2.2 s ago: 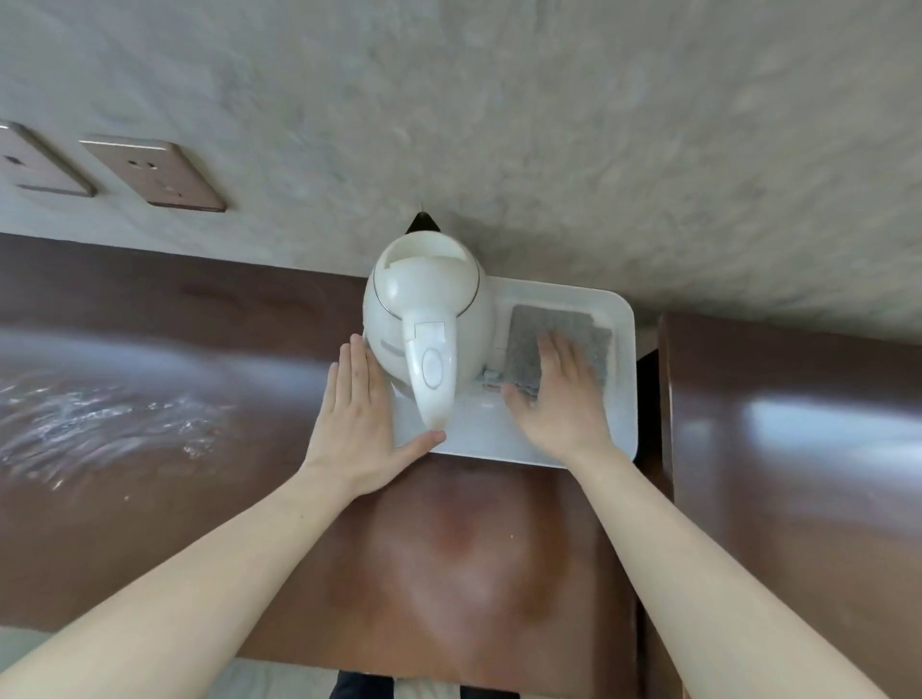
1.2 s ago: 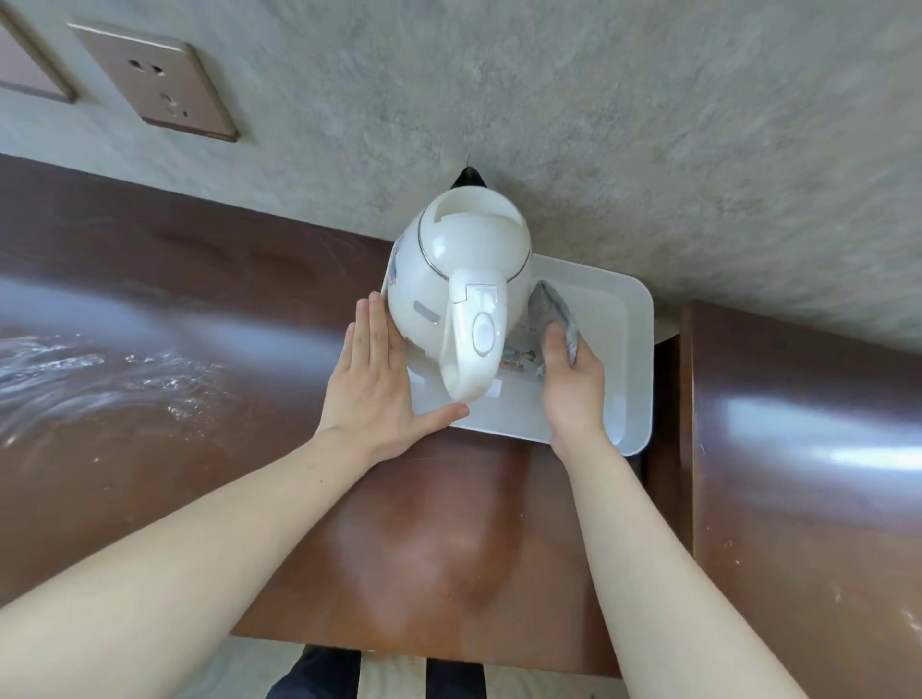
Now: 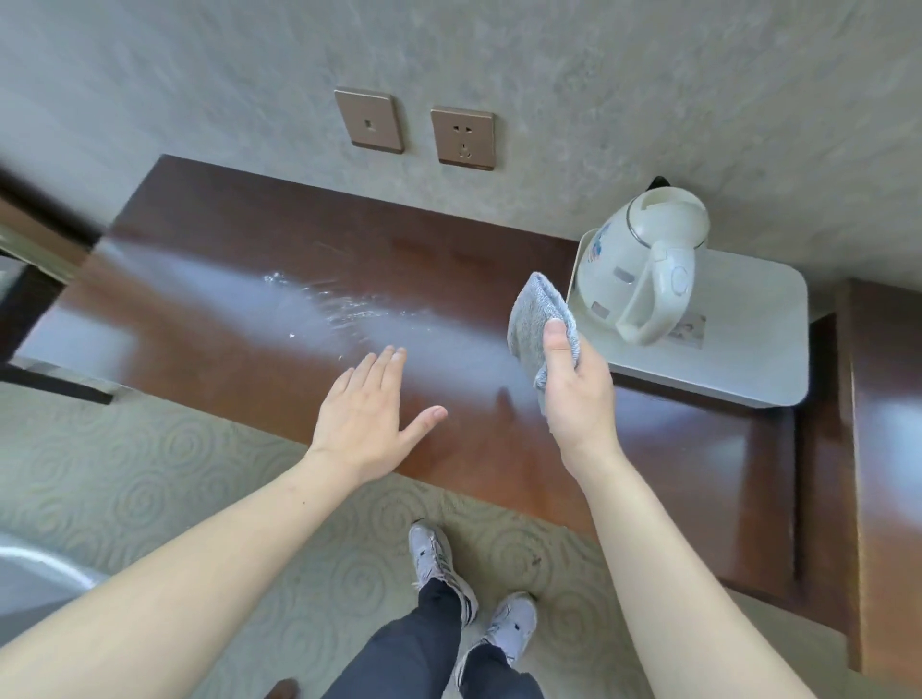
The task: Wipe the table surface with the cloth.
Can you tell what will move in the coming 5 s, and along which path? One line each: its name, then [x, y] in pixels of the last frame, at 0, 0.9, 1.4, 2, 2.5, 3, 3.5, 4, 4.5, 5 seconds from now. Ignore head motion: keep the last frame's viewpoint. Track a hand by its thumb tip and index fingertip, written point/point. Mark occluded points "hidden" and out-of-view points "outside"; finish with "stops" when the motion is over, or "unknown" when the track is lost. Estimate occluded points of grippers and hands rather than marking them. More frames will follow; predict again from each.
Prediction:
gray cleaning cloth: [542, 334] hidden hidden [297, 372] [345, 291] [334, 259] [321, 346] [354, 228] [329, 312] [353, 226]
left hand: [440, 407]/[395, 350] [251, 340]/[229, 296] [260, 340]/[241, 300] [261, 343]/[242, 302] [262, 342]/[243, 305] [264, 343]/[242, 301] [264, 347]/[243, 305] [265, 350]/[242, 305] [265, 356]/[243, 307] [268, 361]/[246, 305]

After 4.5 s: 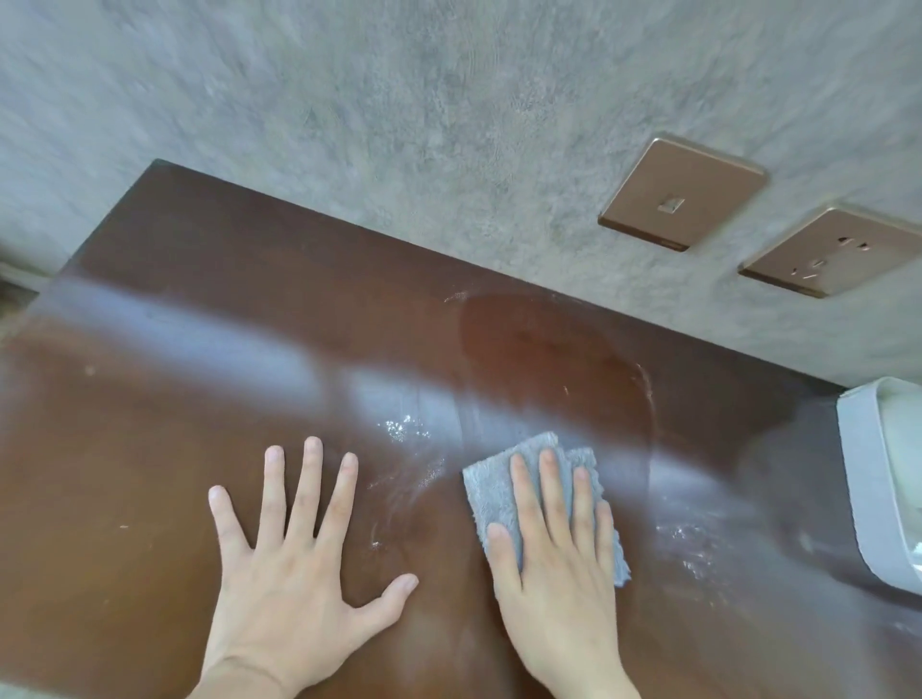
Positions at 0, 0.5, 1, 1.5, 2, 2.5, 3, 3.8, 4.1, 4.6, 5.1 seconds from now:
gray cleaning cloth: [545, 513] [520, 329] [509, 446] [433, 327] [458, 438] [479, 453] [435, 362] [513, 586] [518, 382] [477, 596] [439, 426]
left hand: [400, 582]/[339, 469] [401, 587]/[343, 465] [401, 576]/[335, 469] [405, 570]/[338, 463] [408, 568]/[341, 459] [409, 570]/[340, 460] [409, 566]/[340, 458] [410, 565]/[340, 455] [408, 564]/[341, 455] [378, 593]/[330, 455] [337, 544]/[296, 424]
right hand: [502, 529]/[524, 460] [480, 308]/[514, 279] [479, 453]/[477, 399] [410, 308]/[412, 272] [420, 457]/[421, 395] [435, 469]/[448, 404] [398, 372]/[403, 322] [461, 581]/[501, 517] [481, 381]/[502, 337] [430, 614]/[449, 538] [392, 440]/[421, 384]

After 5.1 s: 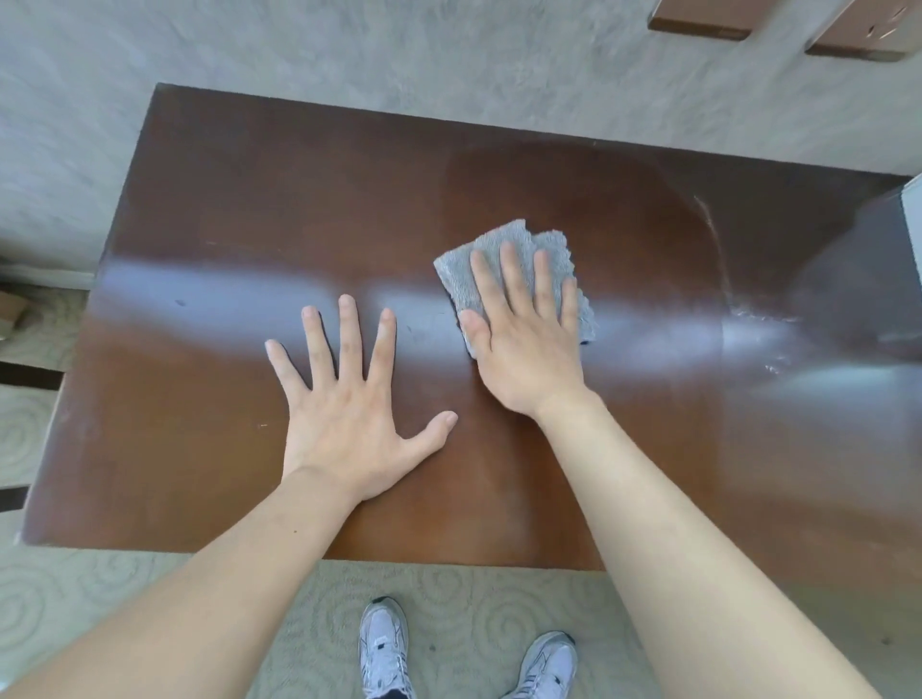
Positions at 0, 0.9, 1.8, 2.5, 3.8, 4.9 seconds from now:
gray cleaning cloth: [516, 288] [542, 437] [733, 474] [772, 246] [775, 386] [763, 485]
left hand: [452, 405]/[381, 316] [442, 397]/[380, 316] [681, 350]/[644, 273] [682, 352]/[633, 280] stops
right hand: [475, 310]/[489, 253] [500, 438]/[527, 381] [691, 486]/[722, 434] [737, 248]/[764, 209] [746, 401]/[765, 355] [721, 490]/[738, 452]

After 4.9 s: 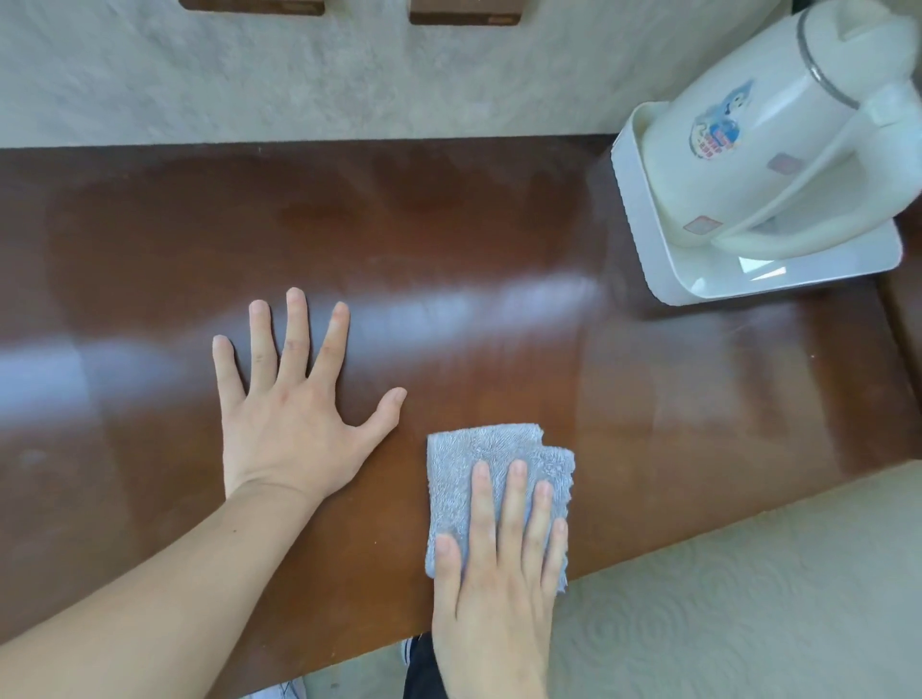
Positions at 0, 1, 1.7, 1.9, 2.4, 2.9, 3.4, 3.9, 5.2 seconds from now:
gray cleaning cloth: [498, 504] [563, 400] [644, 359] [576, 441] [529, 308] [496, 491] [576, 263] [577, 450] [508, 232]
right hand: [452, 527]/[481, 469] [515, 417]/[554, 363] [598, 363]/[646, 325] [522, 458]/[572, 406] [480, 314]/[522, 266] [438, 536]/[480, 458] [531, 287]/[563, 234] [524, 479]/[564, 416] [481, 269]/[485, 210]

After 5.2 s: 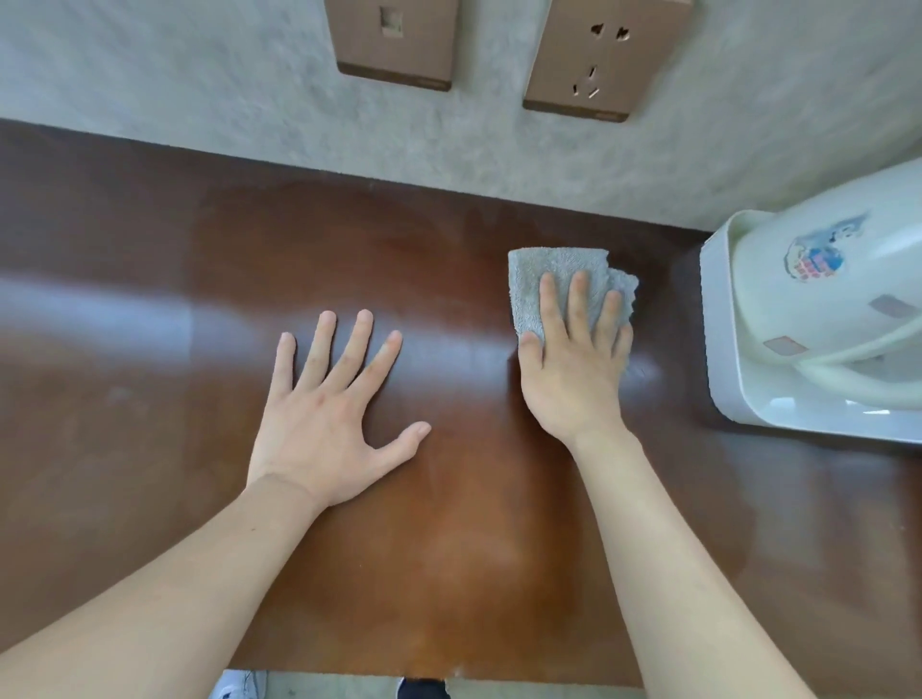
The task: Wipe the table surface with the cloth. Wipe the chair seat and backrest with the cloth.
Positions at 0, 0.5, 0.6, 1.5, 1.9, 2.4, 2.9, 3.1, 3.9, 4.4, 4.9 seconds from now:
gray cleaning cloth: [571, 303] [493, 397] [472, 429] hidden hidden hidden outside outside outside outside outside
left hand: [422, 418]/[392, 336] [416, 400]/[396, 328] [402, 397]/[396, 333] unknown
right hand: [536, 332]/[554, 277] [529, 391]/[483, 382] [511, 412]/[454, 403] unknown

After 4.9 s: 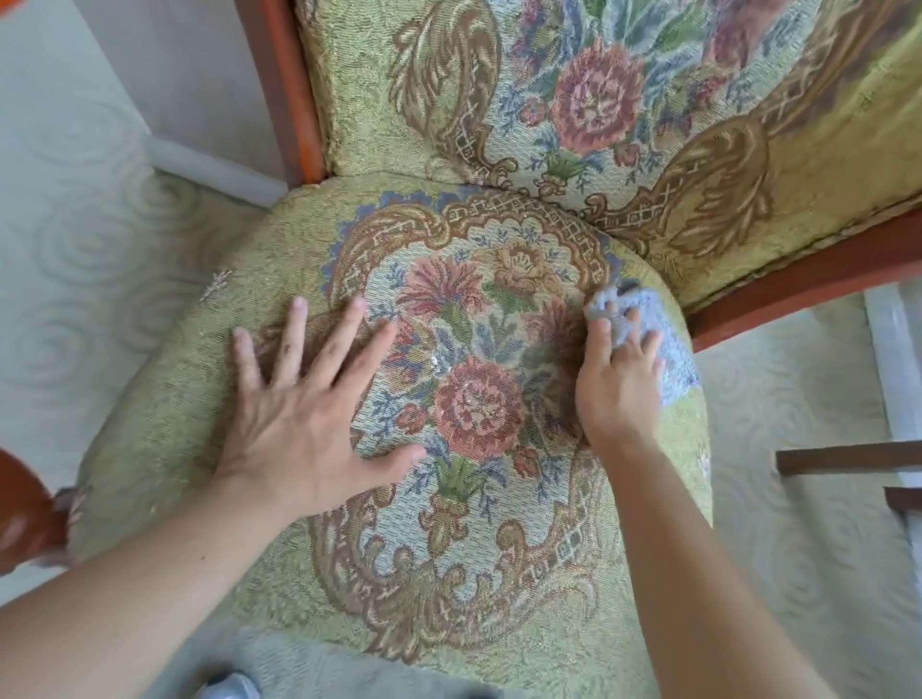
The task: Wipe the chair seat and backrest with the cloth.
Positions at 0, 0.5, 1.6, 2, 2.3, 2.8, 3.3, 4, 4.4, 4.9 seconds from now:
gray cleaning cloth: [641, 342] [460, 353] [632, 362] [553, 475] [652, 289] [475, 336] [698, 430] [528, 473] [696, 378] [456, 283]
right hand: [598, 322]/[603, 300] [416, 387]/[414, 338] [600, 367]/[612, 338] [532, 496]/[512, 444] [685, 273]/[632, 301] [449, 382]/[441, 333] [830, 434]/[728, 441] [487, 507]/[488, 442] [730, 372]/[671, 337] [428, 305]/[413, 279]

